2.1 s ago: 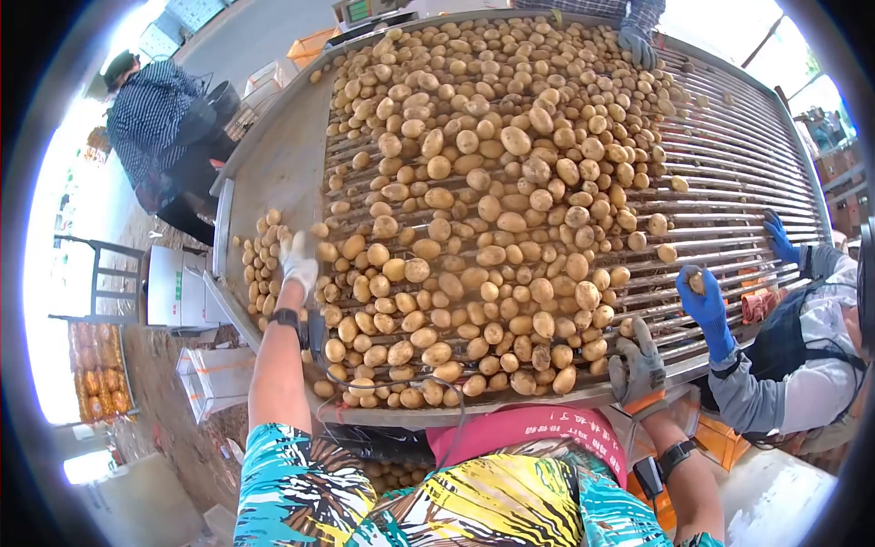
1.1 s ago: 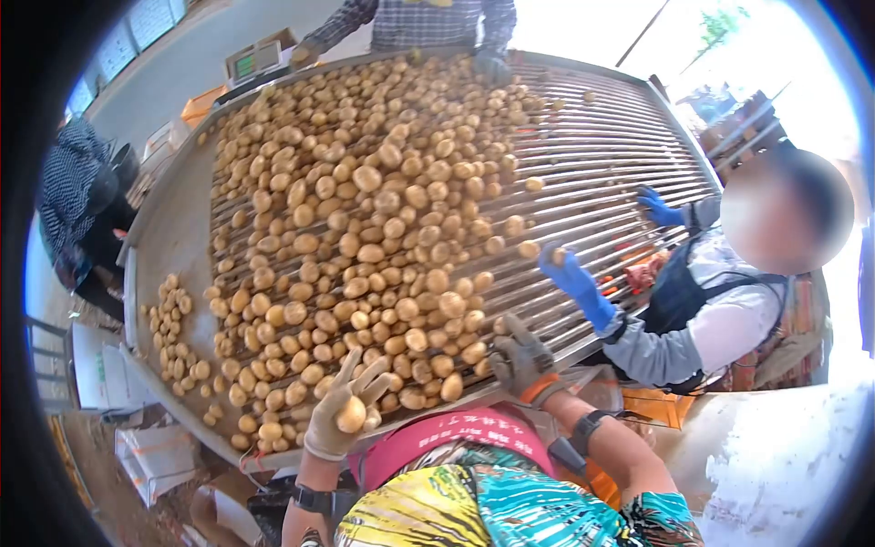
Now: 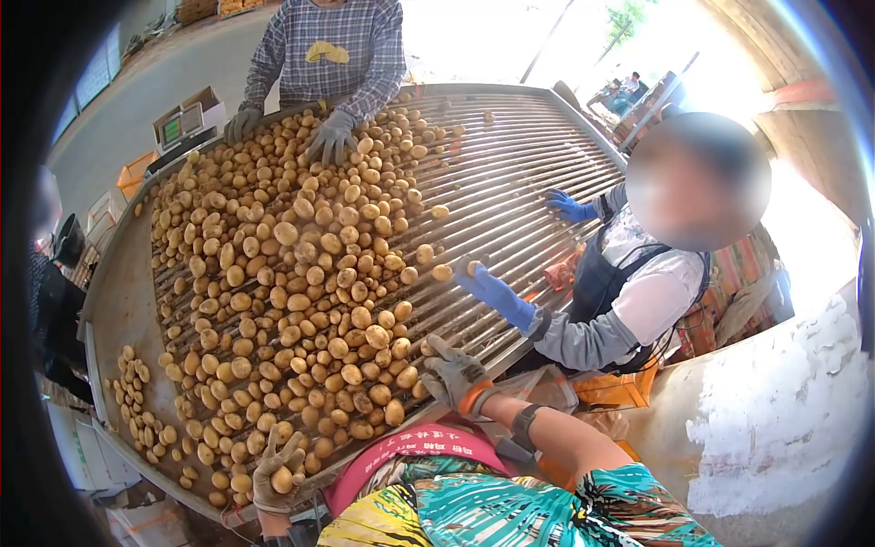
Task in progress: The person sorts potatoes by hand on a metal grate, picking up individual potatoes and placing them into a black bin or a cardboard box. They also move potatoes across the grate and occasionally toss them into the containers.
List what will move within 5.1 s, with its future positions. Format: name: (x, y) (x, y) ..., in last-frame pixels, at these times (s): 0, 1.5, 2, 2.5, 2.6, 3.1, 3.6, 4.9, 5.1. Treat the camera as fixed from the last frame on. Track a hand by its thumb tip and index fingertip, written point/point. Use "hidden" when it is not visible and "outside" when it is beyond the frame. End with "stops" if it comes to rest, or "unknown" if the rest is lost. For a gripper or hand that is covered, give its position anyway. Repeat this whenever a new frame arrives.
left hand: (276, 461)/(275, 428) (265, 453)/(272, 426) (264, 452)/(273, 425) (260, 449)/(272, 423) (262, 450)/(272, 424) (260, 443)/(275, 423) (256, 438)/(282, 424) (293, 545)/outside (262, 472)/(221, 464)
right hand: (430, 378)/(431, 368) (429, 378)/(430, 364) (429, 378)/(430, 365) (428, 378)/(428, 367) (427, 378)/(426, 366) (395, 361)/(394, 348) (241, 381)/(222, 361) (405, 362)/(394, 330) (407, 364)/(396, 331)

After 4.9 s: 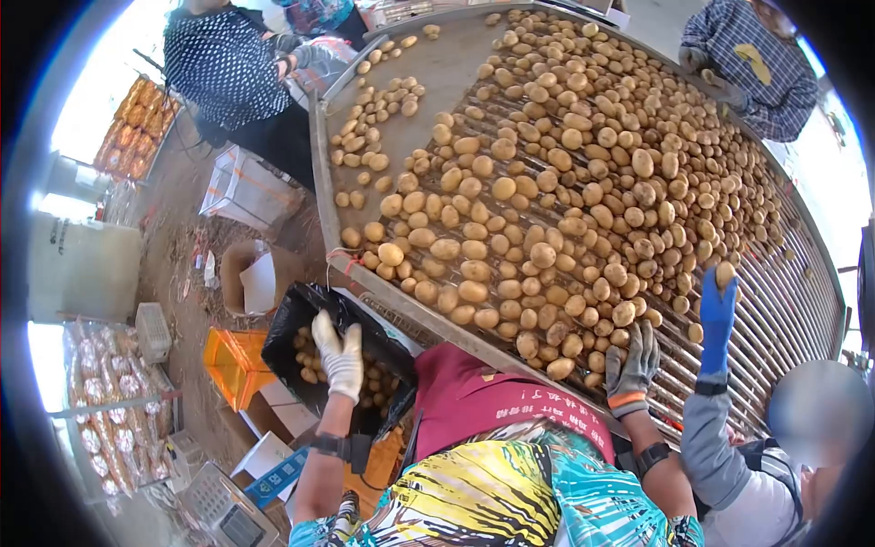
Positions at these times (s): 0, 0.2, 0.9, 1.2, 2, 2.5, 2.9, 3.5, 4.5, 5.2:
left hand: (354, 331)/(324, 314) (420, 271)/(399, 227) (447, 157)/(442, 137) (607, 412)/(643, 396) (428, 170)/(429, 145) (436, 244)/(443, 200) (367, 258)/(334, 239) (370, 267)/(347, 267) (364, 268)/(332, 259) (366, 269)/(333, 258)
right hand: (613, 351)/(638, 325) (613, 354)/(638, 327) (620, 374)/(643, 357) (619, 379)/(641, 361) (627, 376)/(648, 365) (620, 377)/(637, 365) (604, 381)/(639, 357) (543, 258)/(555, 214) (355, 185)/(353, 183) (334, 182)/(332, 175)

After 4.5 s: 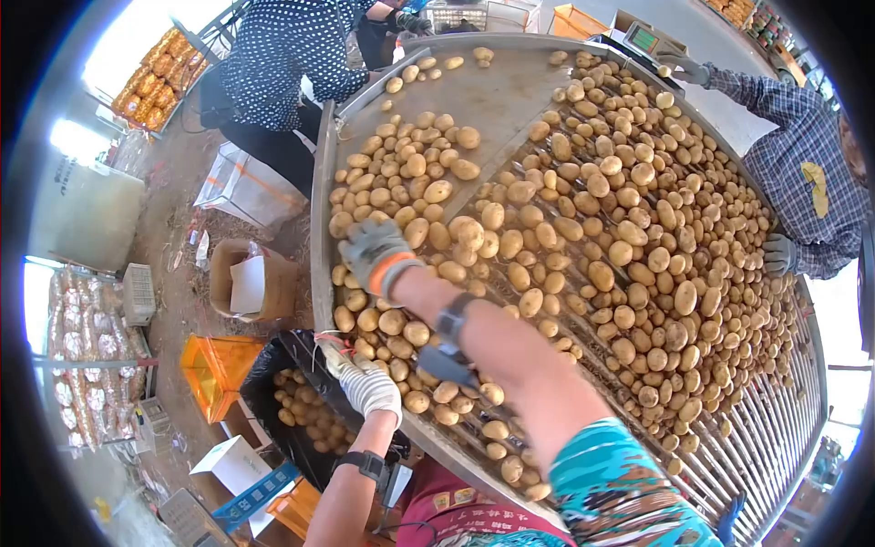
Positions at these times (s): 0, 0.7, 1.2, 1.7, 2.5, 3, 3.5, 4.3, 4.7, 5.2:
left hand: (355, 358)/(321, 340) (357, 360)/(322, 340) (355, 351)/(320, 341) (365, 350)/(316, 341) (363, 352)/(314, 345) (367, 350)/(317, 341) (364, 353)/(322, 343) (363, 337)/(328, 331) stops
right hand: (357, 254)/(355, 248) (334, 241)/(332, 228) (566, 382)/(549, 372) (474, 309)/(469, 287) (421, 250)/(410, 231) (372, 296)/(369, 281) (306, 340)/(296, 318) (567, 515)/(599, 479) (499, 453)/(521, 407) (529, 421)/(565, 382)

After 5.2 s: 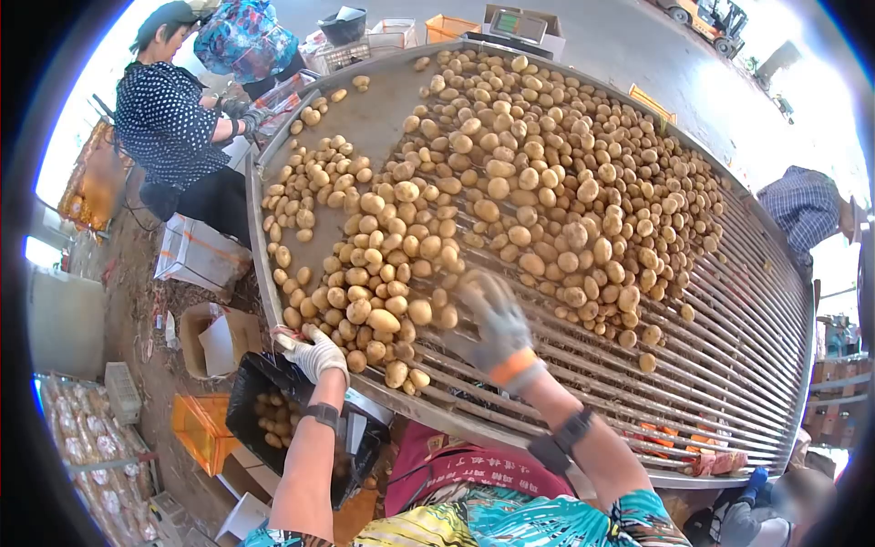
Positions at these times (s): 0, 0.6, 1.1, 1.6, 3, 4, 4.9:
left hand: (306, 325)/(272, 326) (305, 329)/(276, 330) (305, 332)/(275, 330) (307, 325)/(278, 329) (306, 326)/(294, 329) (310, 326)/(299, 330) (308, 327)/(285, 328)
right hand: (452, 337)/(463, 285) (392, 213)/(416, 173) (523, 132)/(537, 130) (421, 211)/(438, 181) (522, 313)/(540, 266) (560, 313)/(570, 280) (536, 383)/(536, 354)

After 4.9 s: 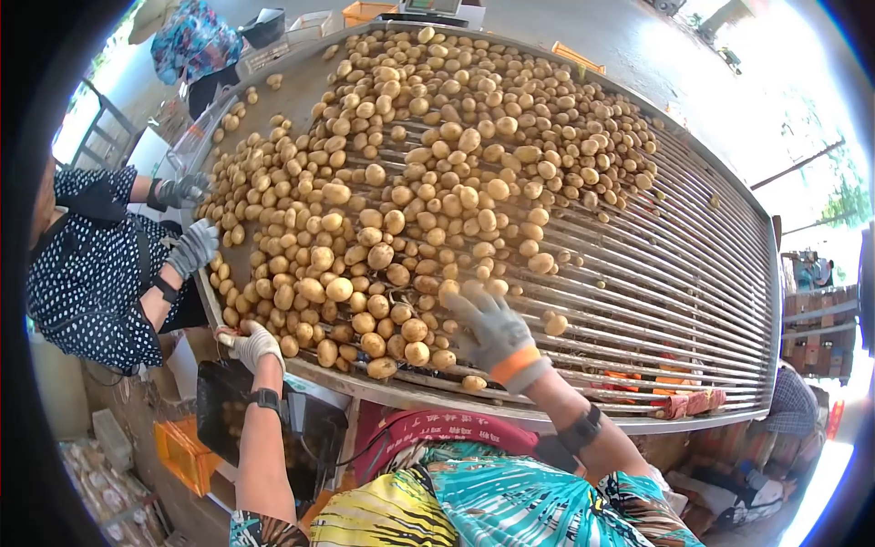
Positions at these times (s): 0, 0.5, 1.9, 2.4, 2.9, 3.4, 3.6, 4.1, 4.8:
large tan potato: hidden (461, 289) (387, 378) (405, 357) (328, 329) (340, 343) (228, 324) hidden hidden
left hand: (246, 323)/(226, 329) (248, 323)/(217, 332) (249, 324)/(220, 346) (248, 324)/(218, 342) (248, 328)/(216, 340) (247, 324)/(216, 340) (250, 324)/(227, 348) (246, 326)/(211, 338) (250, 328)/(214, 337)
right hand: (457, 340)/(452, 310) (456, 304)/(449, 275) (395, 393)/(381, 378) (397, 365)/(393, 356) (325, 352)/(317, 334) (331, 364)/(327, 345) (222, 359)/(221, 336) (321, 301)/(314, 269) (302, 301)/(294, 278)

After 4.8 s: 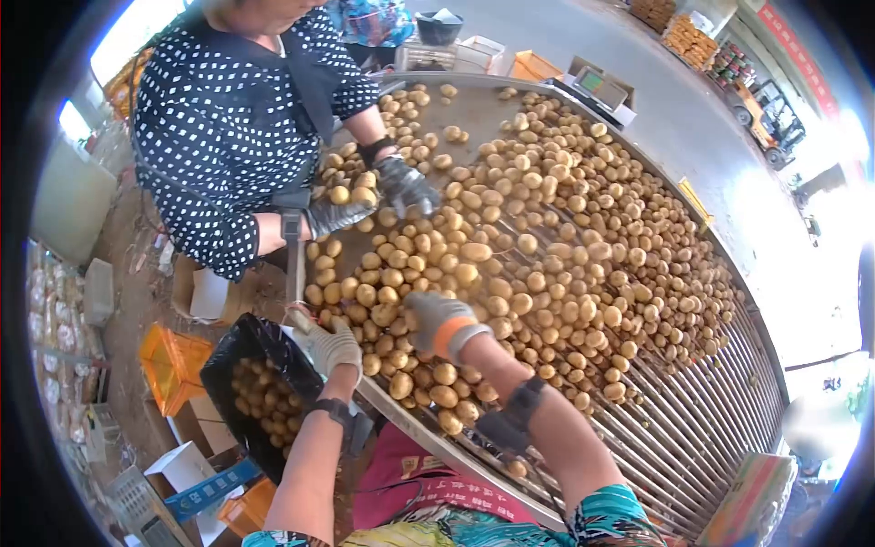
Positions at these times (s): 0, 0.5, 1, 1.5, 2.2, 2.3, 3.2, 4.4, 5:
right hand: (410, 331)/(410, 303) (431, 311)/(451, 256) (659, 373)/(674, 374) (505, 255)/(531, 232) (642, 452)/(663, 445) (637, 450)/(657, 444) (444, 304)/(455, 285) (450, 332)/(446, 317) (273, 356)/(283, 306)

